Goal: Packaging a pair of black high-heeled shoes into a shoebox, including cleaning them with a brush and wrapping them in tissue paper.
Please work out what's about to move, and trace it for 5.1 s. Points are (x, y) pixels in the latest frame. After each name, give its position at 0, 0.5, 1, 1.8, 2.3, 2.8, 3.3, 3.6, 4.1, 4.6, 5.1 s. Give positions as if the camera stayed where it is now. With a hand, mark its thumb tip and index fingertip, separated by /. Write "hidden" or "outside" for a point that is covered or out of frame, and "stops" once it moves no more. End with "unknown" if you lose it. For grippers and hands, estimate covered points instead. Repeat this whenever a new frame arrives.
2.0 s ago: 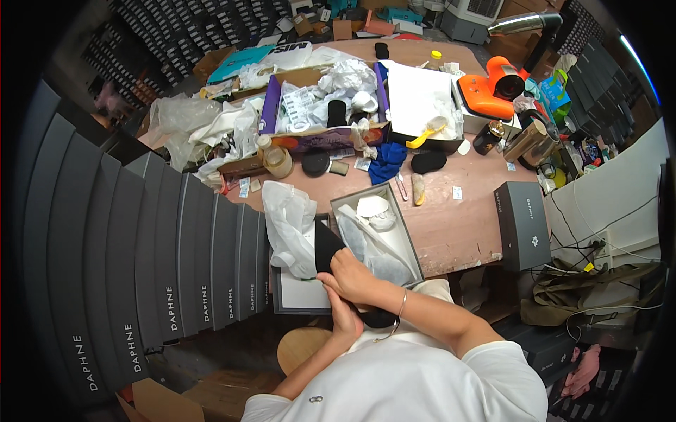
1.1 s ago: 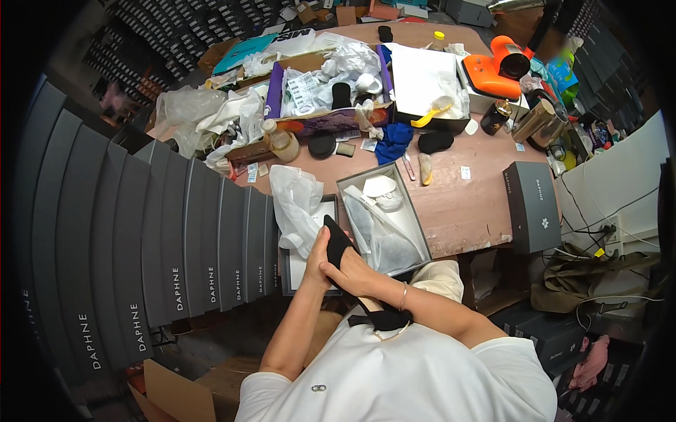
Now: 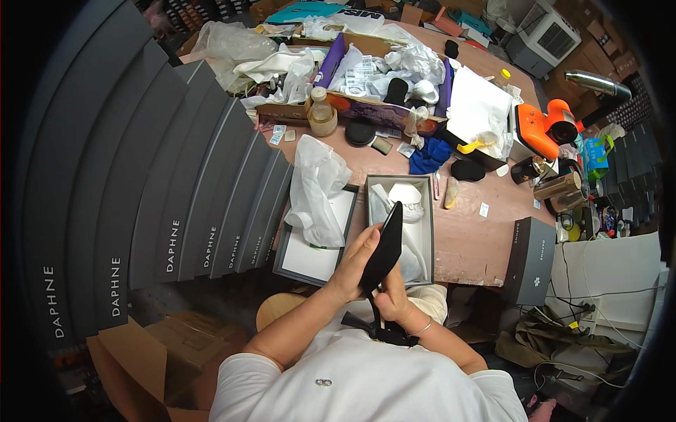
black high-heeled shoe: (384, 262) (377, 261) (367, 255) (367, 250) (368, 244) (365, 252) (366, 256) (372, 261) (367, 258) (372, 245) (372, 251)
white cardboard toe insert: (405, 194) hidden hidden (425, 189) (368, 256) (369, 259) (372, 255) (376, 247) (368, 246) (371, 237) hidden
white tissue paper wad: (412, 212) (412, 212) (412, 212) (412, 212) (412, 212) (412, 212) (412, 212) (412, 212) (413, 209) (386, 255) (375, 242)
left hand: (373, 230)/(392, 230) (356, 258)/(381, 259) (350, 251)/(373, 253) (350, 244)/(375, 248) (348, 247)/(374, 249) (348, 251)/(372, 252) (343, 252)/(371, 251) (351, 253)/(379, 255) (361, 260)/(372, 262) (358, 246)/(382, 251) (363, 254)/(379, 261)
right hand: (378, 298)/(376, 246) (399, 203)/(392, 190) (406, 197)/(398, 191) (433, 197)/(434, 189) (367, 281)/(368, 259) (373, 278)/(374, 273) (380, 278)/(377, 268) (382, 268)/(385, 262) (414, 220)/(414, 204) (386, 264)/(377, 249) (378, 254)/(387, 232)

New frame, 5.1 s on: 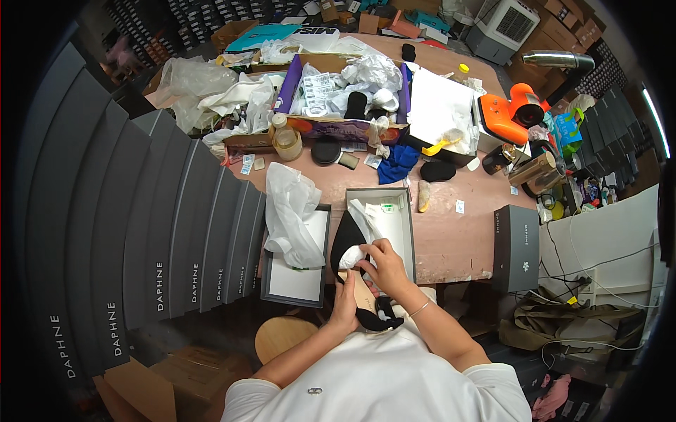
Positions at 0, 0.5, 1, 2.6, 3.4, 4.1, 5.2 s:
black high-heeled shoe: (353, 266) (394, 234) (389, 209) (329, 260) (318, 264) (329, 247) (337, 267)
yellow cleaning brush: (441, 142) (441, 142) (441, 141) (405, 201) (388, 247) (294, 292) (442, 221)
white tissue paper wad: (352, 257) (385, 243) (383, 224) (320, 239) (322, 241) (325, 237) hidden
left hand: (344, 270)/(361, 274) (373, 264)/(378, 268) (379, 255)/(378, 244) (319, 264)/(336, 262) (317, 258)/(321, 258) (315, 263)/(331, 259) (326, 250)/(328, 234)
right hand: (358, 268)/(364, 245) (410, 198)/(419, 185) (433, 168)/(445, 154) (402, 247)/(402, 227) (397, 283)/(396, 268) (328, 302)/(333, 271) (442, 236)/(449, 227)

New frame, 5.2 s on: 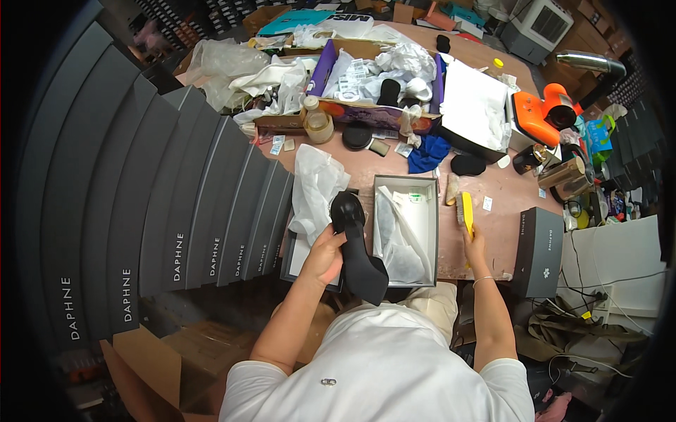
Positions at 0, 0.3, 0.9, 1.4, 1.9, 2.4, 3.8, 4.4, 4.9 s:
black high-heeled shoe: (356, 248) (343, 233) (321, 226) (341, 197) stops
black high-heeled shoe: hidden hidden hidden hidden (432, 261) (478, 221) (344, 247) (364, 246) (368, 266)
white tissue shoe bag: (399, 241) (399, 241) (388, 237) (375, 242) (381, 271) (390, 194) (411, 224) stops
white cardboard toe insert: hidden hidden hidden hidden hidden hidden (389, 233) (415, 228) (415, 228)
white tissue paper wad: hidden hidden hidden hidden hidden (468, 207) (406, 217) stops
left hand: (348, 233)/(351, 217) (333, 216)/(334, 205) (316, 203)/(315, 200) (332, 218)/(345, 215) (345, 255)/(352, 238) (384, 252)/(404, 237) (326, 235)/(352, 235) (344, 246)/(367, 239) (347, 219)/(359, 224)
right hand: (465, 230)/(473, 222) (405, 250)/(406, 234) (398, 249)/(395, 243) (387, 257)/(386, 242) (434, 257)/(427, 248) (487, 252)/(501, 241) (393, 245)/(398, 236) (351, 263)/(356, 226) (336, 260)/(352, 260)

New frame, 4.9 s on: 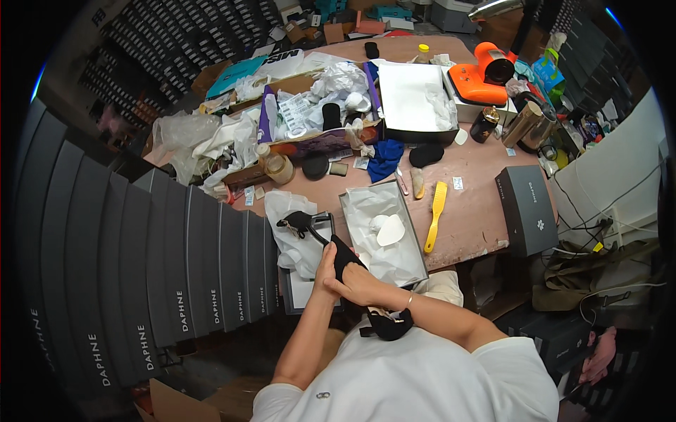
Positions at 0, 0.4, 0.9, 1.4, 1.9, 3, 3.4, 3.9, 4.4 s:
black high-heeled shoe: (357, 280) (357, 288) (361, 291) (359, 270) (354, 278) (370, 250) (352, 258) (342, 267) (335, 258)
yellow cleaning brush: (435, 214) (435, 214) (435, 214) (435, 214) (435, 214) (443, 186) (351, 249) (349, 275) (355, 277)
white cardboard toe insert: (390, 231) (390, 231) (390, 231) (381, 251) (349, 265) hidden hidden hidden hidden
white tissue paper wad: (379, 224) (379, 224) (379, 224) (379, 224) (382, 224) (376, 242) (365, 243) (351, 245) (336, 247)
left hand: (325, 243)/(339, 244) (333, 247)/(341, 244) (335, 247)/(348, 240) (333, 259)/(363, 254) (354, 271)/(368, 272) (369, 248)/(367, 245) (349, 254)/(352, 248) (342, 263)/(366, 272) (340, 254)/(362, 256)
right hand: (323, 282)/(342, 278) (347, 317)/(348, 287) (380, 281)/(378, 284) (395, 253)/(396, 252) (384, 230)/(383, 217) (439, 213)/(448, 190) (412, 210)/(397, 193) (394, 229)/(383, 209) (398, 250)/(385, 229)

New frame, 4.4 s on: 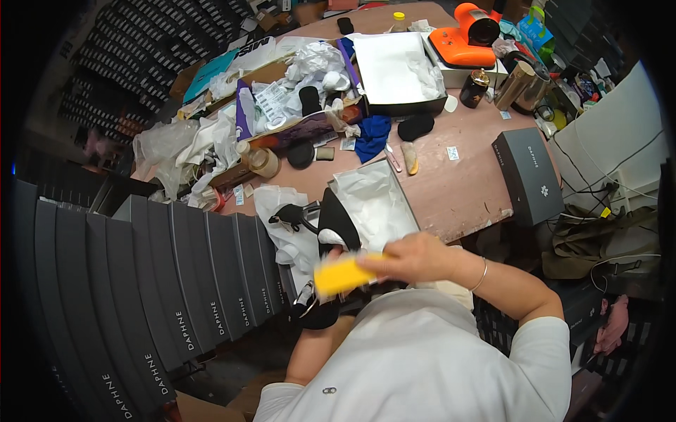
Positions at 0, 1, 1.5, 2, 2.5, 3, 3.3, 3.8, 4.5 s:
black high-heeled shoe: (298, 218) (298, 218) (298, 218) (298, 218) (309, 235) (288, 257) (300, 255) (340, 270) (310, 246)
black high-heeled shoe: (332, 248) (342, 244) (338, 253) (378, 219) (379, 221) (370, 223) (368, 218) (384, 252) (362, 214)
yellow cleaning brush: (351, 272) (367, 172) (367, 219) (435, 177) stops
white tissue paper wad: (331, 237) hidden hidden (369, 213) (372, 213) (363, 215) hidden hidden hidden
left hand: (336, 244)/(358, 244) (362, 266)/(348, 230) (346, 260)/(340, 243) (393, 244)/(404, 230) (317, 226)/(315, 226) (323, 268)/(324, 250) (308, 261)/(328, 240) (322, 257)/(350, 241) (297, 243)/(303, 237)
right hand: (395, 235)/(378, 215) (379, 208)/(385, 183) (404, 235)/(379, 218) (447, 192)/(449, 174) (417, 224)/(399, 215) (393, 233)/(374, 232) (373, 232)/(382, 226) (380, 219)/(363, 233) (366, 226)/(360, 219)

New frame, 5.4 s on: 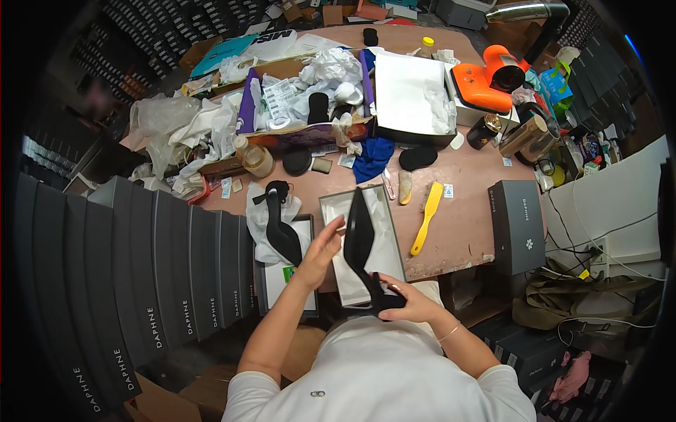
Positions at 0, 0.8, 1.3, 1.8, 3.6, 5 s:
black high-heeled shoe: (280, 226) (280, 226) (280, 226) (280, 226) (280, 226) (332, 281)
black high-heeled shoe: (362, 256) (406, 297) (371, 314) (412, 300) hidden hidden
white tissue shoe bag: (375, 245) (349, 233) (343, 284) (379, 248) (435, 242) (435, 208)
left hand: (344, 237)/(333, 213) (356, 281)/(347, 283) (337, 268)/(339, 255) (401, 261)/(402, 252) (412, 325)/(431, 321) (316, 289)/(327, 273)
right hand: (382, 318)/(378, 275) (464, 338)/(420, 312) (406, 331)/(389, 309) (441, 308)/(414, 294) (413, 280)/(417, 262) (372, 239)/(363, 241)

